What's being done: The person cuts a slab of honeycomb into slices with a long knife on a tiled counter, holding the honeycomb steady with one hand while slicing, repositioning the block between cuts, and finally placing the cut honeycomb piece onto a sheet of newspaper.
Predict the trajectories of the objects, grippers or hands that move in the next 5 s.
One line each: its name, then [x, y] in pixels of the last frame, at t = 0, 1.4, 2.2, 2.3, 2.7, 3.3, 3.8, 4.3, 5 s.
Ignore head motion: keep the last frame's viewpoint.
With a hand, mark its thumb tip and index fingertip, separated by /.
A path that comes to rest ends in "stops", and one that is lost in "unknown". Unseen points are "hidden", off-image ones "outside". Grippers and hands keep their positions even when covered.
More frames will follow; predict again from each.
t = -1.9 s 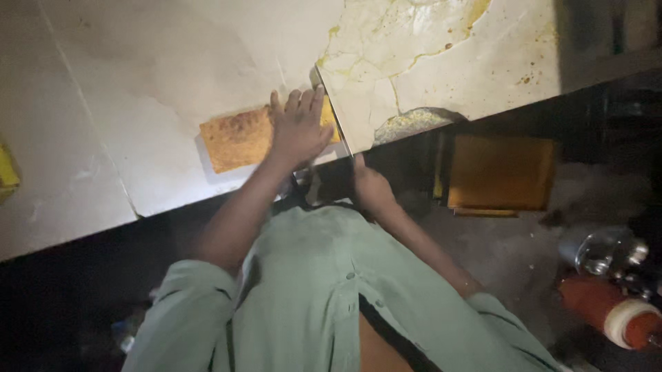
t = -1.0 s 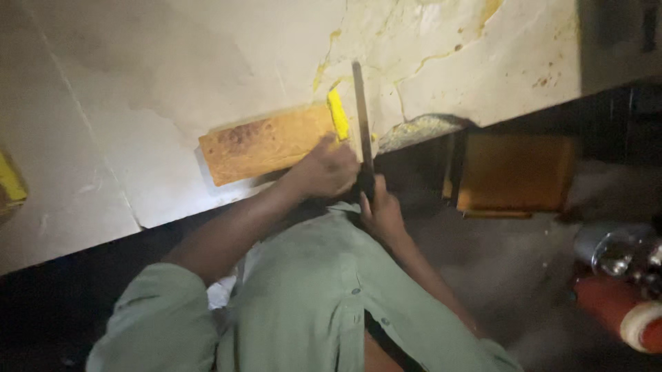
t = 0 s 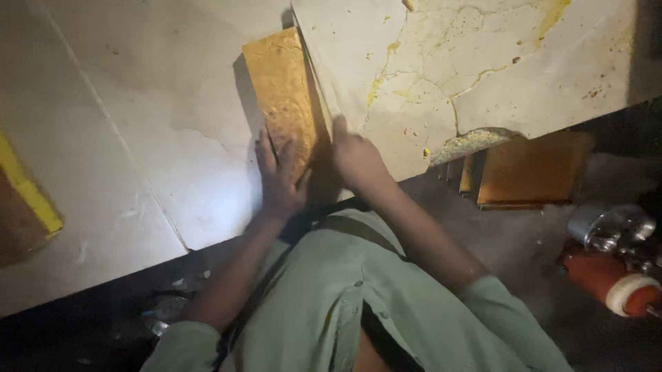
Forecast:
golden rectangular slab: [287, 103] [241, 49] [218, 20] [233, 51] [330, 156] [321, 165] stops
long knife with wooden handle: [320, 83] [348, 168] [338, 163] [365, 175] [473, 62] [387, 128] [399, 167] [391, 160] [395, 180]
left hand: [304, 163]/[286, 127] [260, 120]/[245, 84] [272, 30]/outside [287, 60]/outside [371, 171]/[365, 115] [381, 146]/[371, 113] [385, 148]/[371, 116] [381, 146]/[365, 113] [374, 148]/[360, 114]
right hand: [331, 146]/[340, 124] [381, 205]/[386, 190] [400, 166]/[401, 152] [427, 175]/[425, 164] [476, 125]/[485, 118] [402, 185]/[406, 157] [416, 224]/[418, 195] [404, 219]/[410, 190] [399, 228]/[406, 202]

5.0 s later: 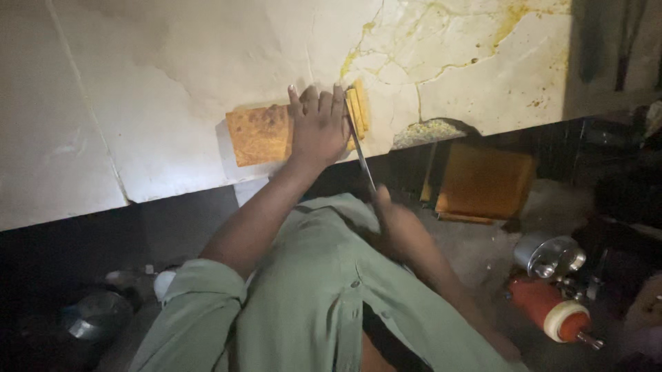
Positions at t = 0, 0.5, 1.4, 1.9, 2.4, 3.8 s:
long knife with wooden handle: [361, 155] [341, 96] [349, 147] [342, 140] [321, 84] [318, 124]
left hand: [345, 123]/[335, 86] [341, 118]/[329, 83] [335, 123]/[324, 88] [330, 123]/[319, 86] [326, 118]/[313, 81] [315, 121]/[301, 86]
right hand: [361, 201]/[369, 178] [337, 175]/[355, 138] [359, 201]/[366, 193] [352, 205]/[362, 170] [329, 164]/[342, 136] [327, 190]/[336, 155]

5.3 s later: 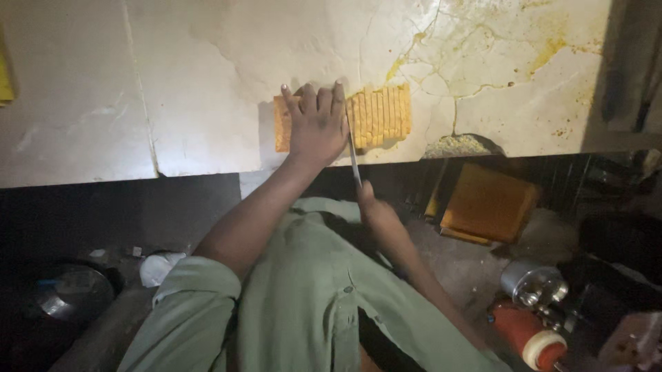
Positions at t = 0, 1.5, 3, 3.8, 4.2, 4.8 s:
long knife with wooden handle: [353, 153] [337, 99] [321, 81] [322, 123] [318, 99] [315, 114]
left hand: [343, 122]/[335, 85] [332, 115]/[322, 79] [318, 113]/[310, 77] [312, 119]/[305, 81] [310, 119]/[300, 82] [304, 117]/[296, 80]
right hand: [356, 205]/[365, 200] [336, 168]/[349, 139] [323, 163]/[336, 129] [327, 197]/[340, 161] [319, 173]/[329, 134] [318, 182]/[329, 148]

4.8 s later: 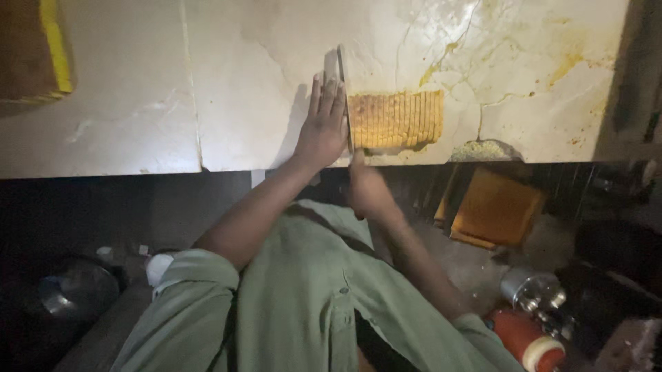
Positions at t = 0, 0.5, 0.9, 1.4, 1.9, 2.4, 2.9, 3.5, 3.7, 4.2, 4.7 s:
golden rectangular slab: [380, 122] [380, 121] [377, 120] [378, 121] [377, 121] [376, 119] [375, 121] [377, 121] [377, 118] [247, 108] [14, 122]
long knife with wooden handle: [348, 116] [350, 157] [339, 87] [339, 103] [338, 150] [333, 93] [332, 142] [362, 87] [449, 84] [286, 52] [65, 98]
left hand: [341, 118]/[337, 83] [340, 120]/[338, 83] [333, 117]/[331, 80] [331, 118]/[329, 79] [330, 120]/[325, 83] [323, 119]/[320, 82] [323, 122]/[321, 86] [305, 119]/[299, 89] [292, 143]/[290, 114] [224, 163]/[190, 132] outside
right hand: [348, 182]/[360, 149] [350, 209]/[357, 199] [342, 166]/[350, 140] [338, 172]/[347, 144] [332, 209]/[344, 201] [321, 163]/[336, 140] [322, 219]/[342, 184] [368, 169]/[378, 155] [448, 141]/[447, 145] [330, 118]/[323, 102] [151, 144]/[131, 126]

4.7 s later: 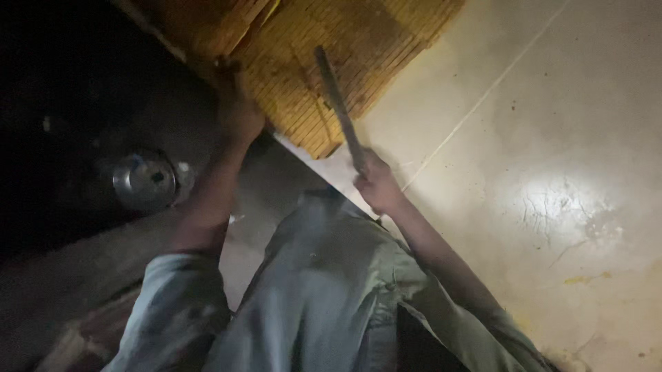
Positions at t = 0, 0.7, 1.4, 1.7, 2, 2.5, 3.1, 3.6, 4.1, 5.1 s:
long knife with wooden handle: [341, 116] [466, 253] [452, 175] [614, 138] outside outside stops
metal tray holding a golden slab: outside outside outside outside outside outside outside outside outside [571, 272]
left hand: [257, 95]/[236, 55] [447, 203]/[473, 177] [435, 189]/[419, 163] [439, 192]/[418, 167] [443, 188]/[422, 163] [478, 227]/[493, 199] [551, 327]/[575, 300] [562, 334]/[589, 314] [567, 338]/[590, 312] [492, 232]/[506, 199]
right hand: [360, 179]/[358, 158] [478, 298]/[491, 287] [476, 212]/[470, 193] [630, 183]/[628, 174] outside outside outside outside outside [562, 351]/[563, 342]

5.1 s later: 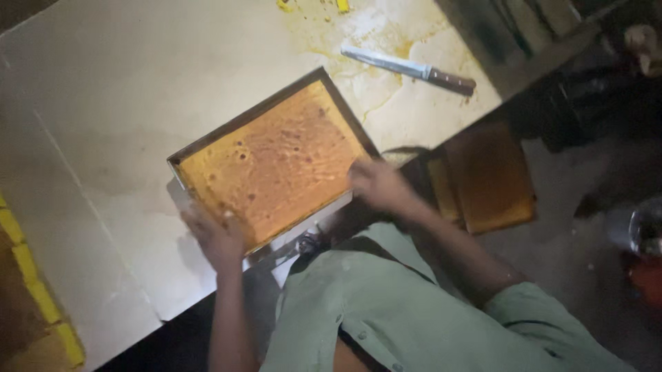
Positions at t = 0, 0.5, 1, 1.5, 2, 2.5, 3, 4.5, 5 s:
long knife with wooden handle: [410, 69] [420, 52] [438, 58] stops
long knife with black handle: hidden hidden [459, 16] [309, 126] [241, 77] outside [362, 97] [366, 196] [330, 218]
metal tray holding a golden slab: [274, 160] [274, 170] [278, 168] [274, 165] [278, 163] [276, 162] [244, 146] [287, 167] [291, 163]
left hand: [229, 215]/[192, 202] [212, 210]/[192, 216] [213, 204]/[200, 214] [199, 174]/[186, 174] [200, 176]/[190, 174] [211, 177]/[196, 174] [199, 171]/[193, 154] [214, 212]/[199, 207] [213, 212]/[200, 211]
right hand: [354, 182]/[355, 173] [451, 72]/[451, 60] [463, 47]/[466, 34] [324, 128]/[292, 108] [212, 140]/[198, 146] [335, 69]/[336, 71] [364, 106]/[343, 80] [338, 252]/[310, 254] [284, 263]/[283, 262]

